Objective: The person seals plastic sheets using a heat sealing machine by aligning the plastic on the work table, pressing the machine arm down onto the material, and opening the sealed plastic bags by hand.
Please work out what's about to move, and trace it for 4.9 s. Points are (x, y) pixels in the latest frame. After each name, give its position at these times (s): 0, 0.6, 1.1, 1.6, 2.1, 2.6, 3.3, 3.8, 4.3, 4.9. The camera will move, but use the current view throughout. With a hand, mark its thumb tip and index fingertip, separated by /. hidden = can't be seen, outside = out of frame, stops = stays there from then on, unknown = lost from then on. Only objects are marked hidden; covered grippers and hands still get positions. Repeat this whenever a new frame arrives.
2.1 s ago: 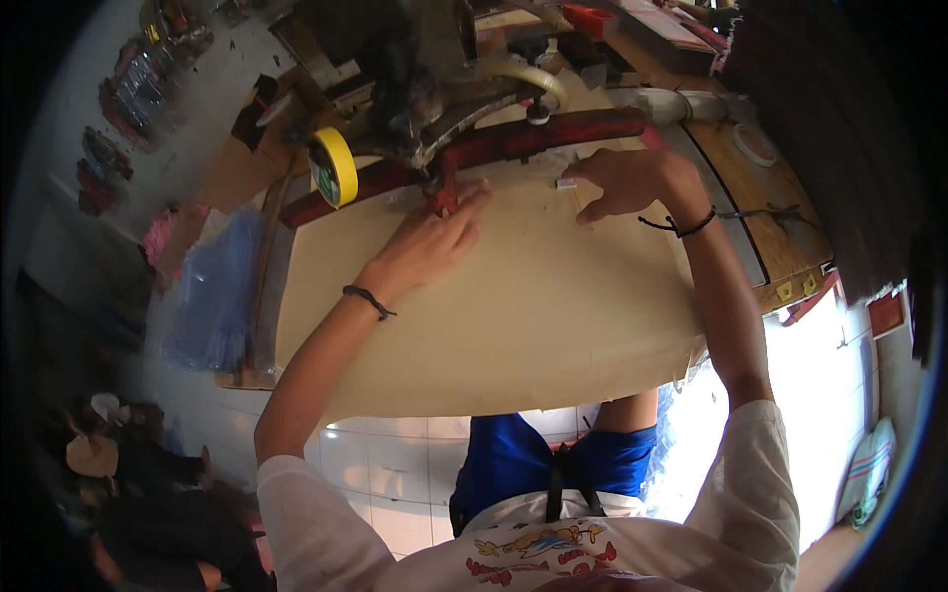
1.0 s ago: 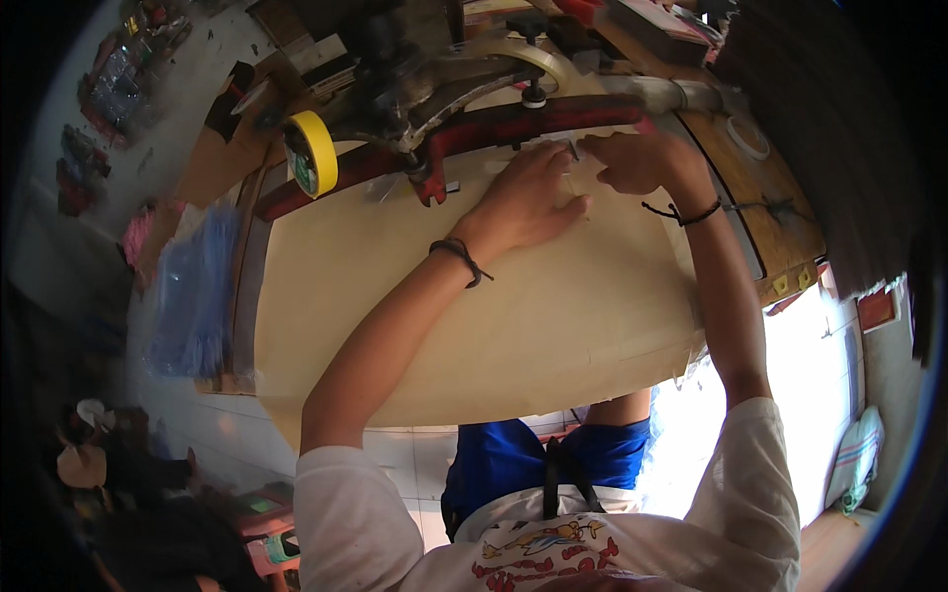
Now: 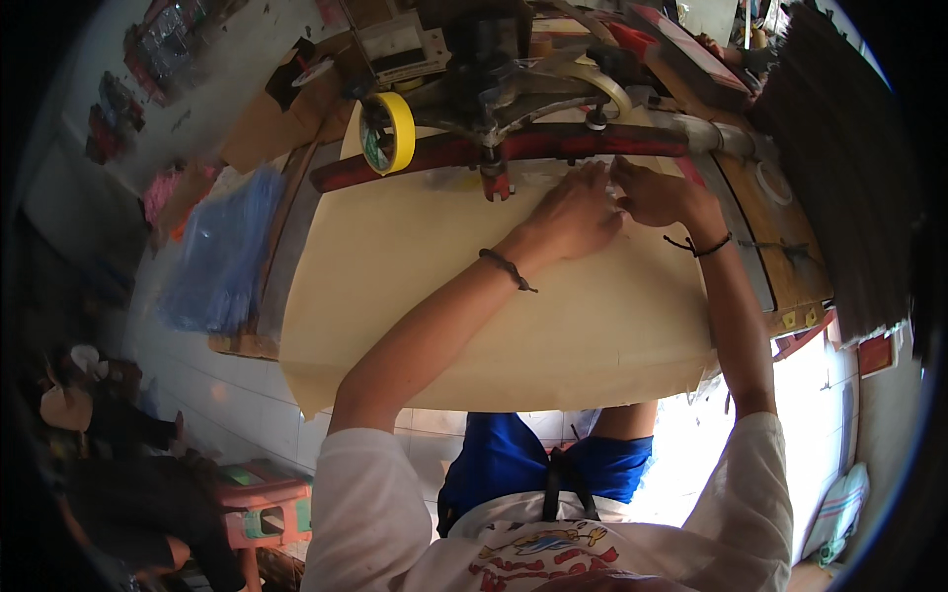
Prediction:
left hand: (616, 214)/(602, 170) (597, 219)/(592, 174) (528, 225)/(528, 190) (478, 204)/(455, 169) (481, 213)/(479, 193) (479, 216)/(476, 197) (480, 222)/(478, 193) (481, 222)/(481, 192) (477, 217)/(480, 192) (474, 226)/(482, 197)
right hand: (623, 207)/(609, 175) (603, 205)/(609, 173) (602, 207)/(618, 167) (608, 205)/(619, 172) (596, 210)/(602, 172) stops

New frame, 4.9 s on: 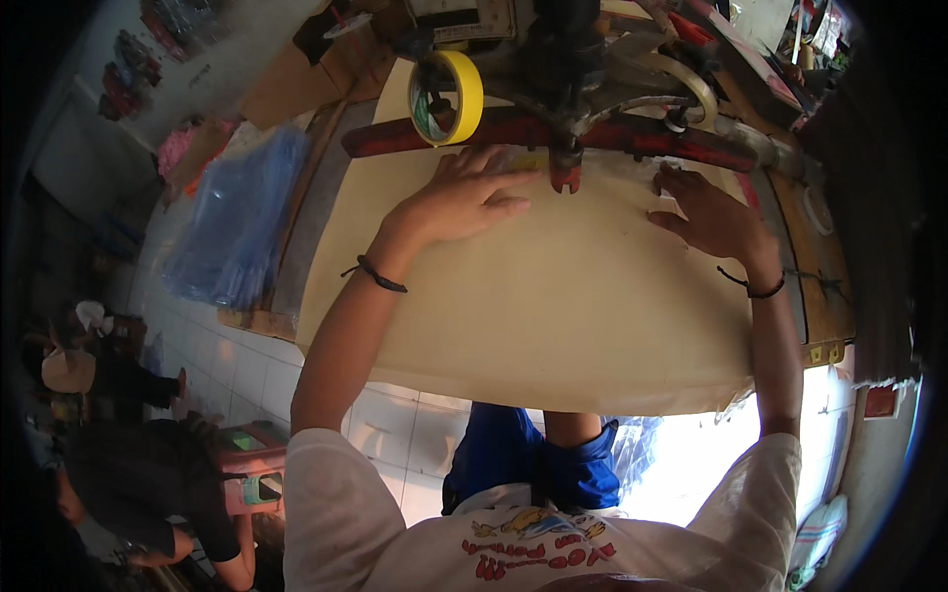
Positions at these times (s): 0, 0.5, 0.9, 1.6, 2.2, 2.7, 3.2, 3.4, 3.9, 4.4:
left hand: (525, 208)/(534, 176) (527, 205)/(536, 171) (536, 205)/(544, 172) (533, 213)/(535, 167) (518, 217)/(518, 168) (501, 233)/(510, 174) (494, 239)/(491, 172) (504, 229)/(499, 170) (526, 280)/(488, 273) (517, 371)/(499, 350)
right hand: (659, 215)/(666, 188) (666, 212)/(667, 178) (672, 212)/(675, 182) (676, 218)/(680, 175) (665, 221)/(675, 181) (654, 245)/(674, 188) (680, 253)/(689, 206) (818, 165)/(789, 152) (818, 182)/(819, 179) (797, 186)/(800, 185)

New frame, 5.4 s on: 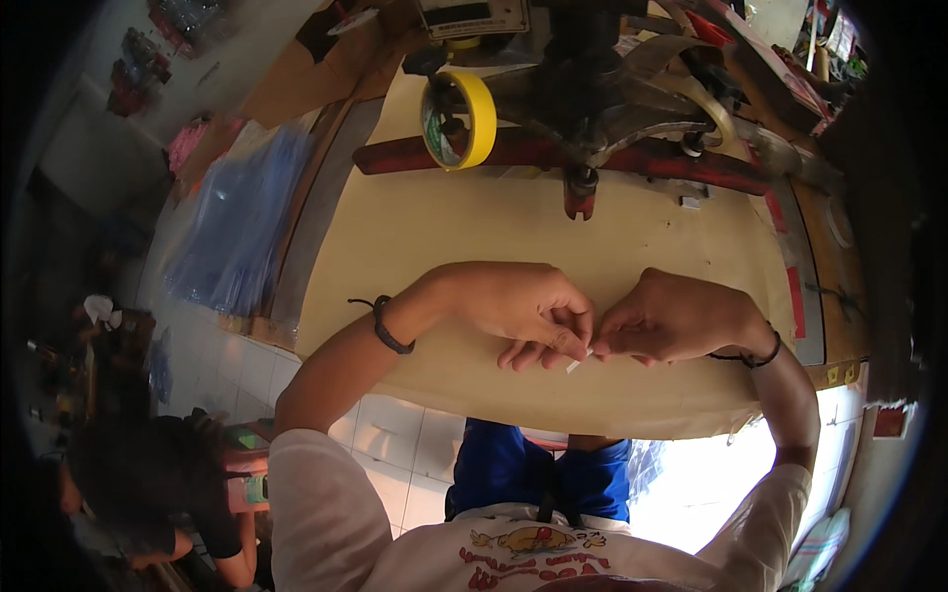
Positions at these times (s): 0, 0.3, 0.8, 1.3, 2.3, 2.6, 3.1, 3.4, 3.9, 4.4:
narrow clear plastic handle strip: (581, 358) (591, 333) (590, 303) (585, 280) (600, 260) (599, 255) (602, 255) (605, 249) (601, 233) (609, 221)
left hand: (588, 355)/(572, 356) (563, 347)/(551, 343) (543, 313)/(544, 287) (502, 265)/(504, 255) (532, 225)/(540, 215) (532, 220)/(539, 210) (536, 218)/(538, 209) (538, 215)/(540, 206) (523, 206)/(537, 185) (510, 213)/(535, 187)
right hand: (612, 345)/(608, 356) (623, 331)/(621, 344) (631, 306)/(639, 323) (662, 286)/(660, 304) (670, 252)/(656, 235) (670, 248)/(655, 229) (672, 249)/(656, 231) (672, 245)/(662, 229) (667, 225)/(665, 213) (673, 222)/(670, 210)

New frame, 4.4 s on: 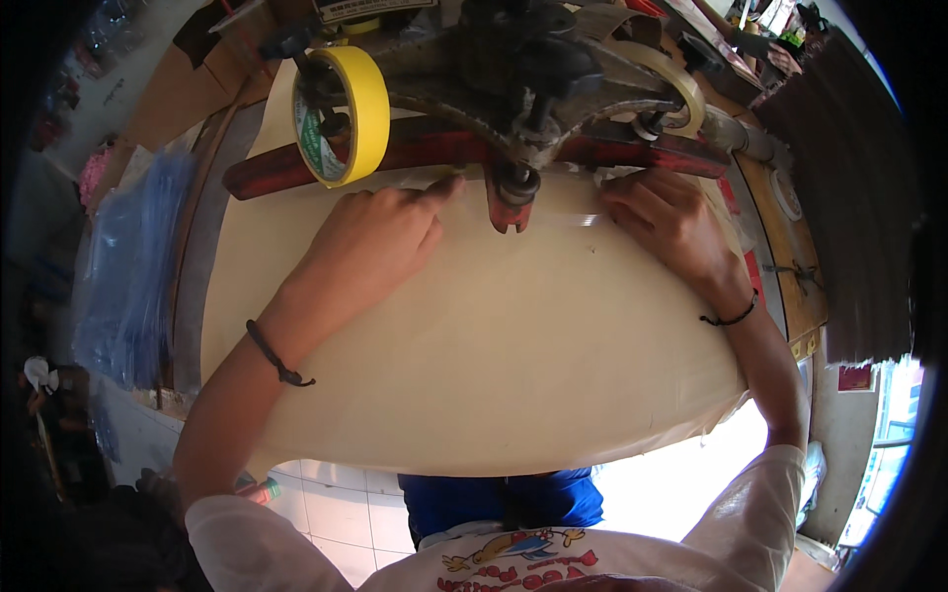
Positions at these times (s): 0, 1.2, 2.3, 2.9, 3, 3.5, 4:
left hand: (420, 222)/(449, 185) (421, 221)/(453, 182) (478, 405)/(480, 395) (531, 386)/(509, 374) (534, 386)/(513, 376) (535, 385)/(512, 379) (537, 385)/(521, 379)
right hand: (619, 211)/(617, 198) (620, 206)/(617, 189) (633, 371)/(627, 382) (541, 532)/(537, 535) (505, 537)/(500, 538) (508, 524)/(495, 514) (509, 522)/(499, 511)

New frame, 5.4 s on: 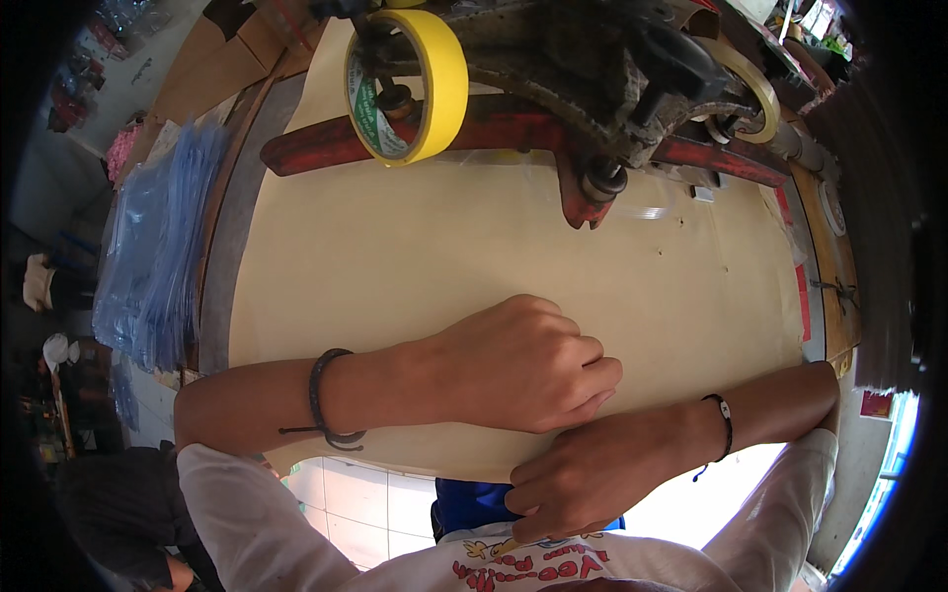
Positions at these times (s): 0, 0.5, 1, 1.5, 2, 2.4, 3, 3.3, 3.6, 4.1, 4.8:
left hand: (589, 391)/(568, 380) (589, 388)/(568, 380) (589, 390)/(568, 379) (589, 390)/(571, 378) (590, 387)/(571, 377) (594, 387)/(571, 376) (597, 385)/(570, 376) (598, 385)/(573, 375) (594, 369)/(570, 360) (531, 233)/(514, 212) (491, 178)/(495, 150)
right hand: (545, 528)/(535, 514) (546, 530)/(536, 515) (551, 528)/(534, 518) (549, 528)/(533, 517) (550, 525)/(533, 515) (548, 528)/(536, 514) (553, 531)/(534, 531) (556, 529)/(538, 529) (556, 524)/(536, 529) (544, 520)/(537, 522) (722, 209)/(701, 186)

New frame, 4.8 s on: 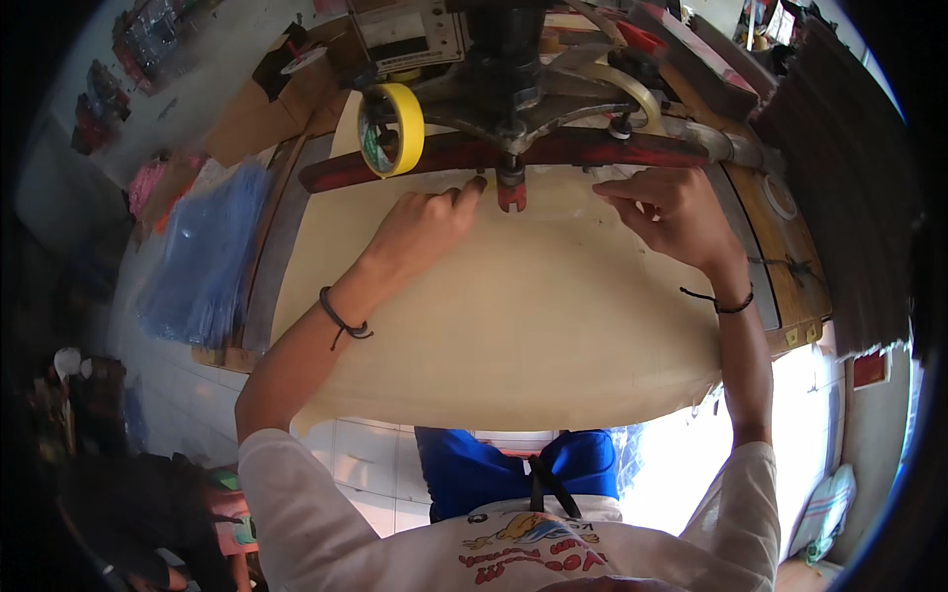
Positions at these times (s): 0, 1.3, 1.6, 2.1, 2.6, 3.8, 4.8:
clear plastic bag: (511, 281) (509, 284) (509, 280) (506, 283) (500, 274) (449, 324) (515, 376)
narrow clear plastic handle strip: (551, 221) (544, 225) (542, 219) (537, 240) (516, 208) (622, 273) hidden
left hand: (466, 208)/(467, 188) (462, 196)/(477, 177) (464, 192)/(464, 185) (464, 214)/(458, 210) (446, 191)/(444, 183) (532, 395)/(531, 344) (384, 366)/(398, 338)
right hand: (626, 203)/(605, 190) (595, 197)/(592, 187) (589, 193)/(587, 183) (578, 195)/(576, 185) (576, 193)/(564, 179) (585, 231)/(569, 221) (600, 248)/(575, 248)

